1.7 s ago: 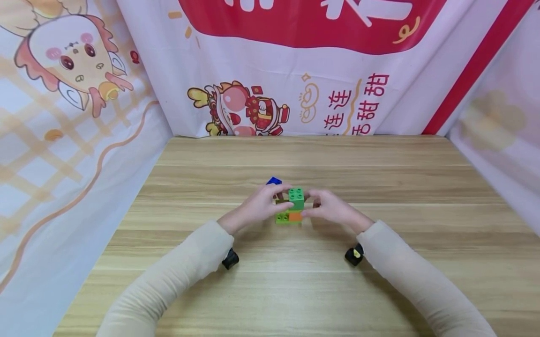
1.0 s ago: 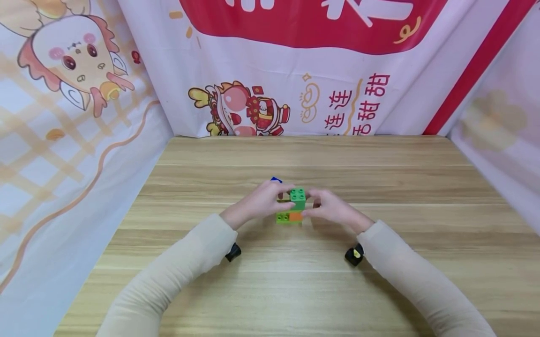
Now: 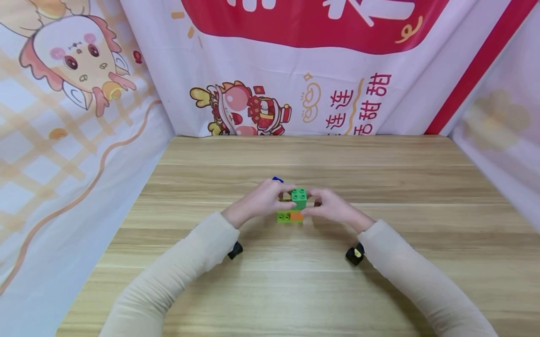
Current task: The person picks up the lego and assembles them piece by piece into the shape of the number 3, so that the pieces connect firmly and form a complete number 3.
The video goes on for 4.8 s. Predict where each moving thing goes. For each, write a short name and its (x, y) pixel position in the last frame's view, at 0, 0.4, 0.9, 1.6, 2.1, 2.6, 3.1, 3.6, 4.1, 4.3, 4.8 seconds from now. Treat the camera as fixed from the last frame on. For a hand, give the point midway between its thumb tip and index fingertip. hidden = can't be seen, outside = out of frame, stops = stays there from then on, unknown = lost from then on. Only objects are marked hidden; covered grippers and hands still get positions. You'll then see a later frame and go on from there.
left hand: (294, 202) (295, 199) (293, 195) (276, 179) (268, 177) (268, 180) (269, 185) (268, 187) (267, 188) (264, 187) (262, 183)

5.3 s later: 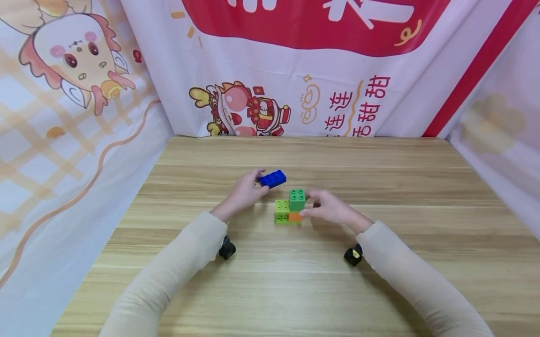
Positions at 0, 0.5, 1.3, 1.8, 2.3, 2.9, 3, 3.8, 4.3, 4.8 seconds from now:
blue lego brick: (273, 180) (278, 178) (281, 178) (284, 181) (287, 184) (288, 187) (289, 188) (291, 192) stops
left hand: (263, 178) (269, 176) (270, 176) (273, 178) (276, 180) (278, 183) (278, 184) (285, 193) stops

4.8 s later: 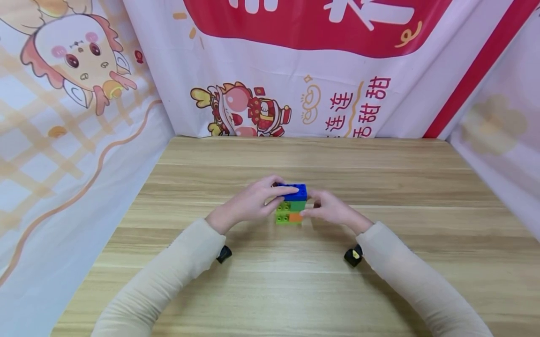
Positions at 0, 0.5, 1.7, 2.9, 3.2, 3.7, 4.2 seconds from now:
blue lego brick: (293, 193) (292, 194) (292, 193) (291, 191) (291, 185) (290, 174) (287, 176)
green and orange lego stack: (291, 212) (291, 212) (291, 212) (290, 210) (290, 207) (291, 200) (291, 198)
left hand: (288, 196) (288, 196) (282, 190) (274, 207) (274, 202) (275, 194) (274, 198)

